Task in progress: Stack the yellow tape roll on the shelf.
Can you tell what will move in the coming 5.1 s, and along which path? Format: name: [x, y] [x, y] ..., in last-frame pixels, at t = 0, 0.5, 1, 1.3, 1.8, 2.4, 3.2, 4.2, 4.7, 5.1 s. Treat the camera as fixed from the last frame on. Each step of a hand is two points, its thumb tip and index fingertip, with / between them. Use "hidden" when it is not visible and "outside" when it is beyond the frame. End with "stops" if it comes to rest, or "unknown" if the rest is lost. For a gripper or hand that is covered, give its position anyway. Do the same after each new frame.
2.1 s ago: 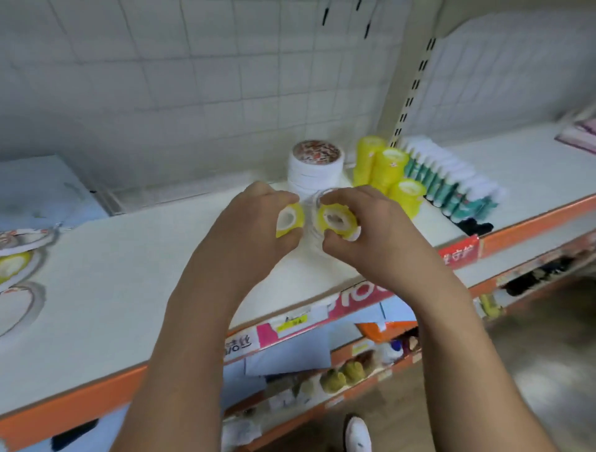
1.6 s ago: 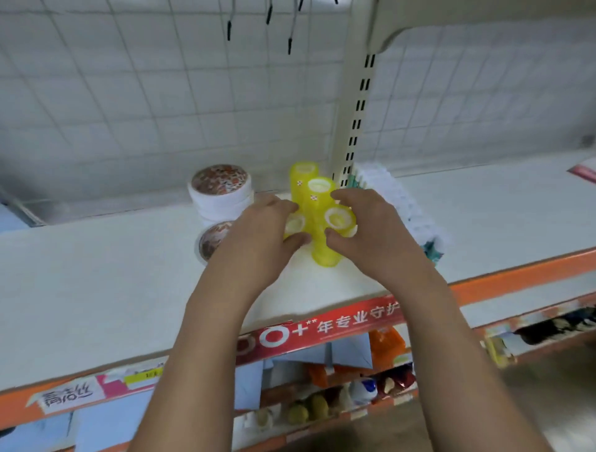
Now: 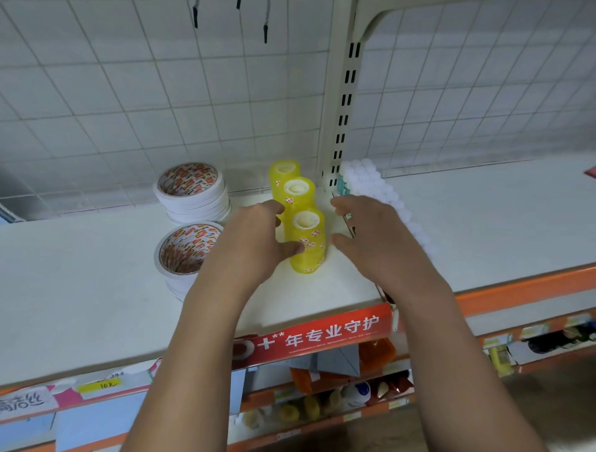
yellow tape roll: hidden outside outside outside outside outside [34, 249] [266, 213] [306, 210] [307, 207]
yellow tape roll: hidden outside outside outside outside outside [110, 257] [305, 216] [308, 227] [308, 225]
left hand: [305, 246]/[284, 210] [99, 260]/[88, 238] outside outside outside outside [36, 262]/[62, 224] [282, 220]/[265, 183] [321, 218]/[299, 181] [307, 224]/[295, 212]
right hand: [330, 235]/[330, 202] [113, 234]/[101, 209] outside outside outside outside [79, 275]/[99, 229] [295, 232]/[301, 182] [306, 235]/[314, 217] [310, 232]/[313, 221]

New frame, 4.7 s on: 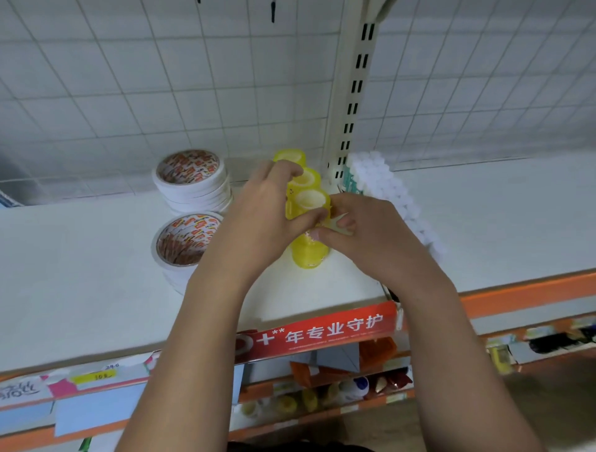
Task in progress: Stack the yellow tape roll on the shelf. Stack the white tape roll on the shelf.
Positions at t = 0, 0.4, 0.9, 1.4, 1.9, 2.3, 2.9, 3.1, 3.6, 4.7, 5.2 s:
white tape roll: outside outside outside outside outside outside outside outside [3, 233] [177, 229] [192, 229]
white tape roll: outside outside outside outside outside outside outside outside [78, 228] [183, 250] [182, 255]
left hand: [325, 212]/[304, 172] [311, 217]/[299, 204] [306, 222]/[287, 197] [122, 233]/[117, 223] outside outside outside outside [1, 256]/[8, 220] [186, 262]/[161, 191] [187, 274]/[175, 237]
right hand: [310, 229]/[318, 210] [313, 225]/[317, 214] [320, 225]/[332, 189] [130, 219]/[129, 199] outside outside outside outside [41, 260]/[87, 199] [184, 275]/[210, 238] [195, 277]/[225, 253]

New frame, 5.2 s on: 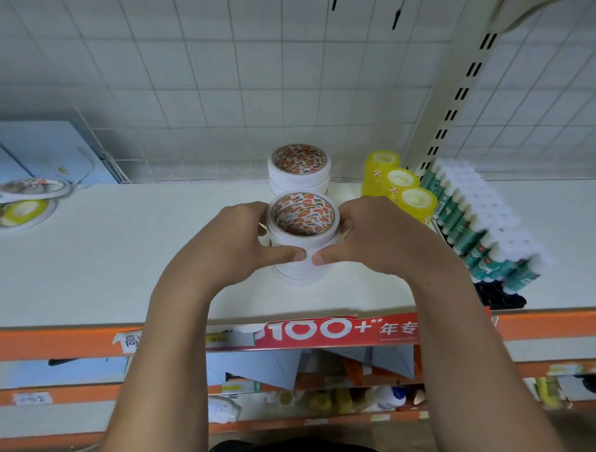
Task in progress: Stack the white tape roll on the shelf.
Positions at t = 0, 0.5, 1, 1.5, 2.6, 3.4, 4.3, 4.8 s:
white tape roll: [304, 237] [304, 242] [284, 235] hidden hidden hidden hidden hidden
white tape roll: outside outside outside outside [4, 191] [13, 205] [225, 197] [285, 191]
white tape roll: [34, 188] [34, 188] [34, 188] [34, 188] [28, 183] [43, 201] [291, 199] [308, 214]
left hand: [306, 254]/[286, 221] [303, 257]/[280, 229] [235, 246]/[231, 239] [28, 252]/[28, 246] outside/[1, 182] [5, 227]/[15, 187] [229, 230]/[213, 199] [295, 225]/[284, 170]
right hand: [310, 259]/[332, 240] [308, 261]/[335, 237] [256, 224]/[278, 174] [6, 238]/[19, 218] outside/[33, 182] outside/[33, 176] [261, 222]/[287, 163] [293, 251]/[317, 197]

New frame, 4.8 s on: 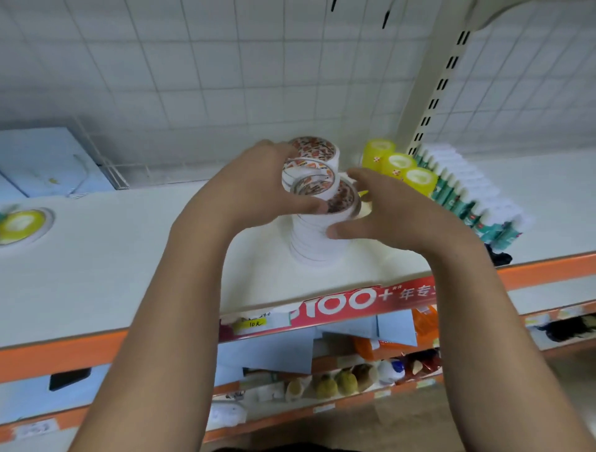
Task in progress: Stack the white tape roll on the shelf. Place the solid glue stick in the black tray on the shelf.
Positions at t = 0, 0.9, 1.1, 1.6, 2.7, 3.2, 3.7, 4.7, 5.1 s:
white tape roll: [308, 179] [327, 191] [327, 191] [328, 183] stops
white tape roll: [329, 199] [326, 210] [325, 210] [325, 209] hidden hidden hidden hidden hidden
green and white glue stick: outside outside outside outside outside outside outside outside [38, 252]
green and white glue stick: hidden hidden hidden hidden outside outside outside outside [66, 251]
left hand: [328, 207]/[305, 160] [339, 231]/[300, 206] [338, 230]/[312, 208] [326, 251]/[302, 221] [186, 260]/[174, 249] outside outside outside [23, 269]/[30, 252]
right hand: [325, 232]/[336, 183] [333, 232]/[352, 217] [333, 232]/[351, 215] [327, 259]/[339, 221] [189, 260]/[197, 249] outside outside outside [71, 261]/[71, 236]

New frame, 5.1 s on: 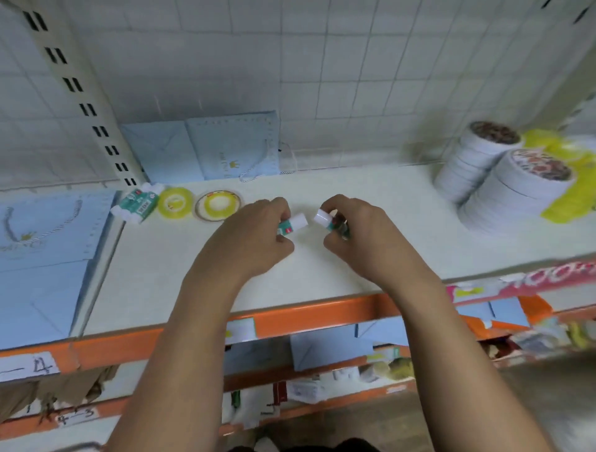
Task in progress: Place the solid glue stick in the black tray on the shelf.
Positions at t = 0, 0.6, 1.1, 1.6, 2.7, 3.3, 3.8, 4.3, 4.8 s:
green and white glue stick: [291, 225] outside outside outside outside outside outside outside outside
green and white glue stick: [331, 223] outside outside outside outside stops
left hand: [286, 239]/[287, 224] outside outside outside outside outside outside outside outside
right hand: [330, 231]/[322, 211] outside outside outside outside outside outside outside outside

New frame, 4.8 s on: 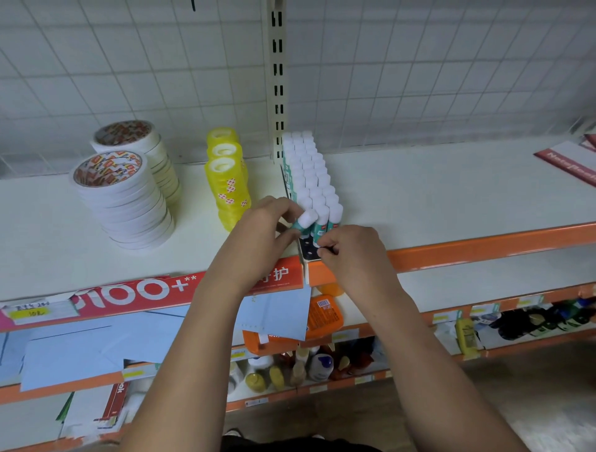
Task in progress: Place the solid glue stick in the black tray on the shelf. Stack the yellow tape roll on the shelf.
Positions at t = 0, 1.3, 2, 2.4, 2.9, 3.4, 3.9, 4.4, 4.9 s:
left hand: [297, 231]/[302, 219] [198, 248]/[201, 251] outside outside outside outside outside outside outside
right hand: [319, 246]/[318, 244] [228, 237]/[216, 232] outside outside outside outside outside outside outside

